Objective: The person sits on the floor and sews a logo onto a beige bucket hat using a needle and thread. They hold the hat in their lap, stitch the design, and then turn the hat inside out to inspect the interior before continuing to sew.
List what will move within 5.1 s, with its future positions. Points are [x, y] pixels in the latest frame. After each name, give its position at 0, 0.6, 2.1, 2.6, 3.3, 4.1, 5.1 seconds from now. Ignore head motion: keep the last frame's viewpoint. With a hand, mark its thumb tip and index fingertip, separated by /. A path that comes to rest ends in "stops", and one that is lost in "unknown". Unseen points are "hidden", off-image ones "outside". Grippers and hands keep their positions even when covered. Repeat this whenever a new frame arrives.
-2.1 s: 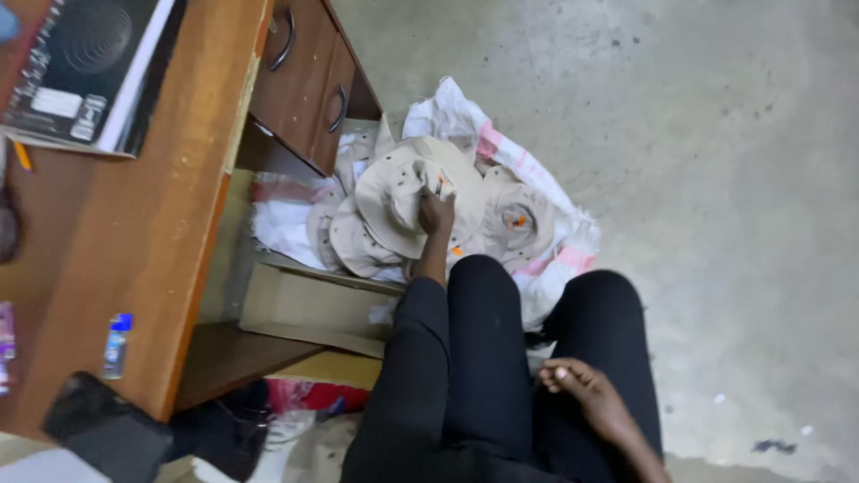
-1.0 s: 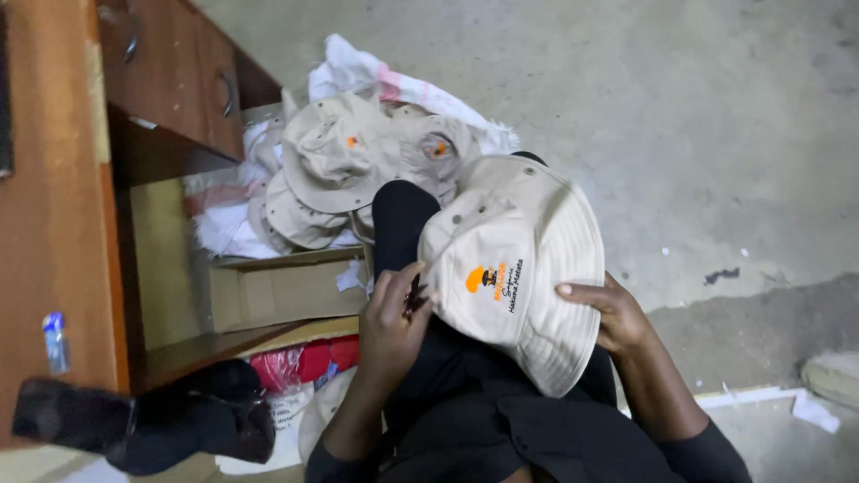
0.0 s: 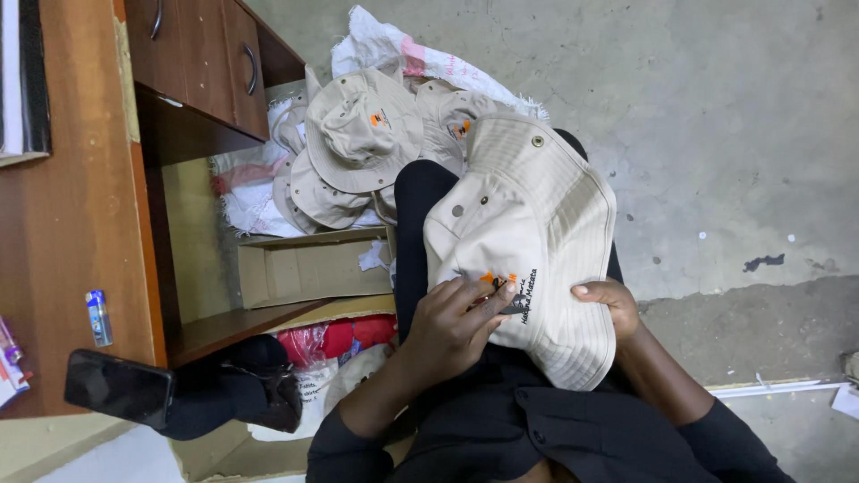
small black thread snips: [511, 305] hidden [498, 293] [500, 284] stops
left hand: [507, 314]/[517, 286] [501, 304]/[514, 291] [493, 300]/[499, 283] [495, 291]/[502, 275] [496, 294]/[502, 272] [488, 297]/[502, 275] [491, 292]/[496, 279]
right hand: [587, 297]/[571, 283] [589, 292]/[577, 278] [577, 308]/[557, 287] [588, 303]/[573, 287] [590, 313]/[576, 303] [589, 316]/[572, 305] [582, 316]/[563, 304]

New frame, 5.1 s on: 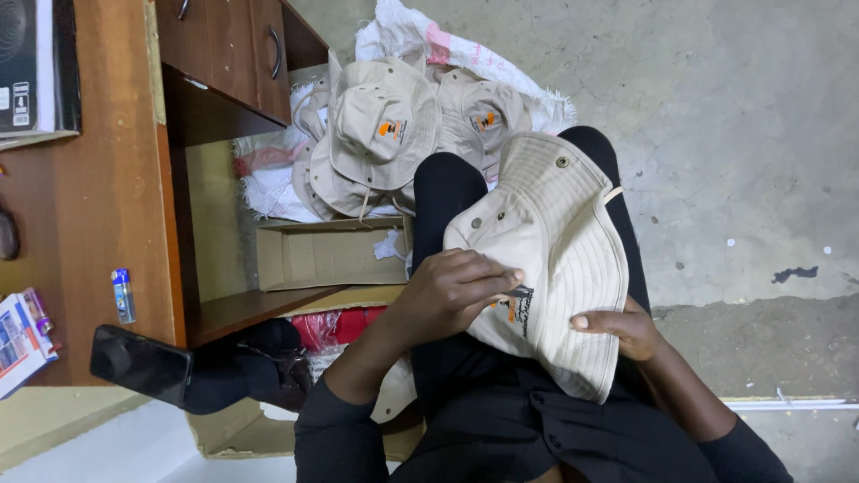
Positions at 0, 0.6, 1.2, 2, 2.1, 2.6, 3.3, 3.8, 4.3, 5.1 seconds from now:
beige bucket hat with orange logo: [540, 255] [552, 249] [560, 251] [565, 253] [567, 253] [576, 253] stops
small black thread snips: [515, 291] [524, 305] [536, 321] [542, 311] [546, 313] [552, 314] [549, 316] [545, 317] [546, 314] [547, 309]
left hand: [510, 297]/[516, 284] [522, 314]/[528, 288] [544, 331]/[536, 297] [551, 317]/[539, 289] [553, 323]/[542, 293] [558, 326]/[548, 294] [551, 327]/[547, 297] [548, 324]/[543, 293] [553, 317]/[554, 292] [554, 318]/[549, 287]
right hand: [599, 321]/[579, 308] [610, 291]/[575, 276] [620, 291]/[595, 294] [622, 304]/[587, 301] [626, 299]/[593, 296] [633, 302]/[606, 296] [635, 327]/[636, 307] [626, 305]/[583, 293] [626, 299]/[588, 285] [631, 297]/[582, 288]

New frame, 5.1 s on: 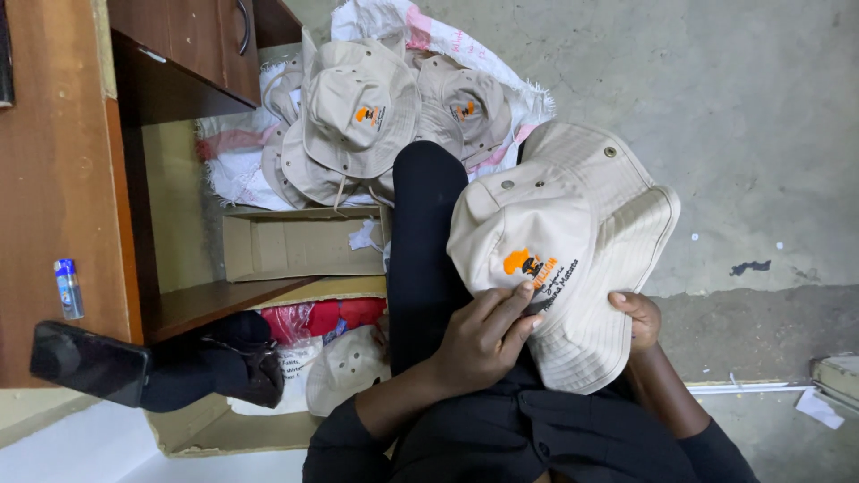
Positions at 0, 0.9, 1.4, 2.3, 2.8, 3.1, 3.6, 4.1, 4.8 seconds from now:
beige bucket hat with orange logo: [560, 243] [559, 242] [529, 244] [543, 244] [550, 241] stops
small black thread snips: [534, 306] [520, 303] [523, 304] [508, 309] [517, 305] [516, 305] [514, 309] [515, 310] [520, 306]
left hand: [541, 315]/[536, 284] [526, 309]/[519, 276] [528, 310]/[526, 284] [511, 316]/[510, 289] [516, 315]/[521, 289] [513, 310]/[523, 290] [513, 322]/[516, 292] [515, 322]/[518, 290] [527, 318]/[525, 285]
right hand: [613, 293]/[566, 284] [604, 312]/[549, 285] [579, 281]/[572, 258] [549, 288]/[541, 259] [539, 312]/[542, 276] [537, 312]/[538, 275] [545, 311]/[547, 281] [545, 306]/[544, 275] [551, 311]/[555, 282]

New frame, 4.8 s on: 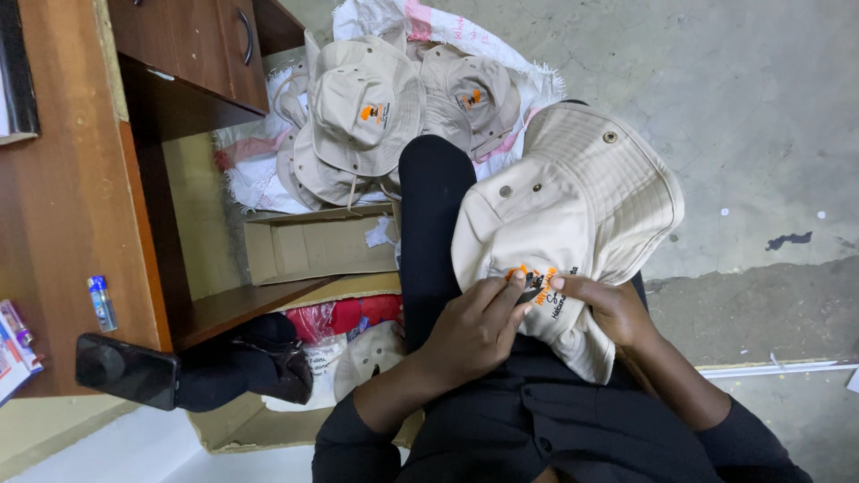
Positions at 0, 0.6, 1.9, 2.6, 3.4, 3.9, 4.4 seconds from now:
left hand: [533, 307]/[529, 273] [527, 296]/[529, 271] [524, 303]/[527, 271] [522, 303]/[523, 273] [519, 300]/[520, 268] stops
right hand: [566, 297]/[569, 267] [556, 292]/[557, 258] [559, 296]/[561, 265] [556, 300]/[554, 268] [553, 298]/[550, 265] [546, 296]/[543, 259] [550, 290]/[547, 258]

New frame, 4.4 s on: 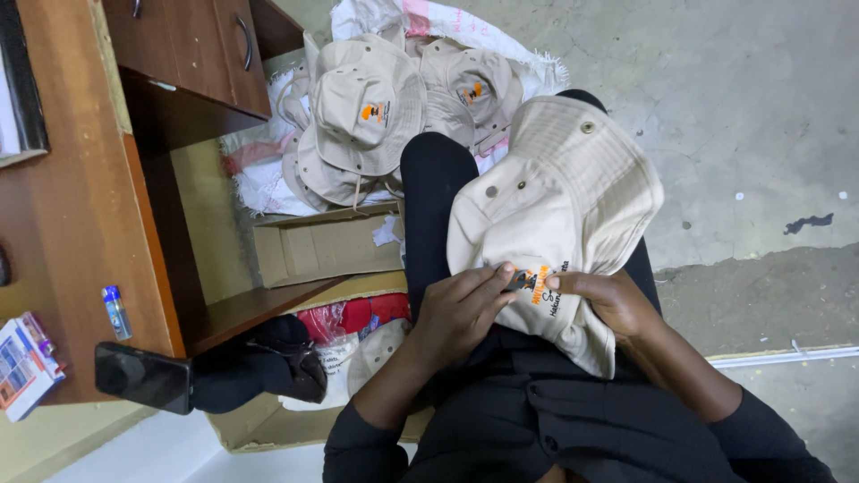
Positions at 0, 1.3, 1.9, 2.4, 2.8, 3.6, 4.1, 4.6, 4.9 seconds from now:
small black thread snips: [514, 282] [506, 297] [499, 295] [507, 291] [509, 287] [522, 303] [524, 303] [522, 296] [521, 295]
left hand: [515, 295]/[516, 263] [502, 311]/[510, 282] [501, 306]/[513, 275] [506, 301]/[511, 279] [506, 295]/[512, 273] [522, 313]/[520, 285] [524, 310]/[523, 282] [519, 303]/[523, 278] [518, 300]/[521, 277]
right hand: [552, 286]/[549, 253] [547, 296]/[544, 263] [542, 300]/[541, 268] [547, 300]/[543, 270] [549, 290]/[547, 256] [561, 281]/[559, 248] [573, 282]/[569, 255] [580, 278]/[575, 253] [564, 286]/[558, 259]

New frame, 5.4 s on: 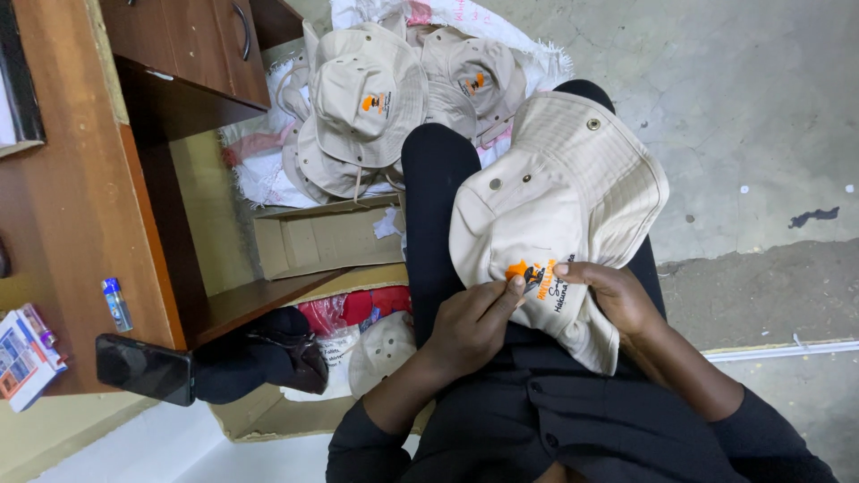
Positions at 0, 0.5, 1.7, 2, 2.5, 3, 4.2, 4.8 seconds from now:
beige bucket hat with orange logo: [556, 220] [557, 222] [554, 221] [555, 221] [555, 221] [556, 222] [542, 214] [535, 216]
left hand: [518, 295]/[527, 275] [522, 305]/[520, 275] [523, 301]/[527, 275] [516, 292]/[517, 266] [517, 292]/[518, 269] [522, 306]/[522, 275] [453, 269]/[457, 239] [401, 207]/[413, 183]
right hand: [576, 278]/[571, 253] [567, 286]/[559, 258] [582, 275]/[572, 253] [565, 282]/[554, 255] [570, 283]/[557, 258] [560, 283]/[545, 257] [591, 205]/[561, 217] [571, 203]/[538, 213]

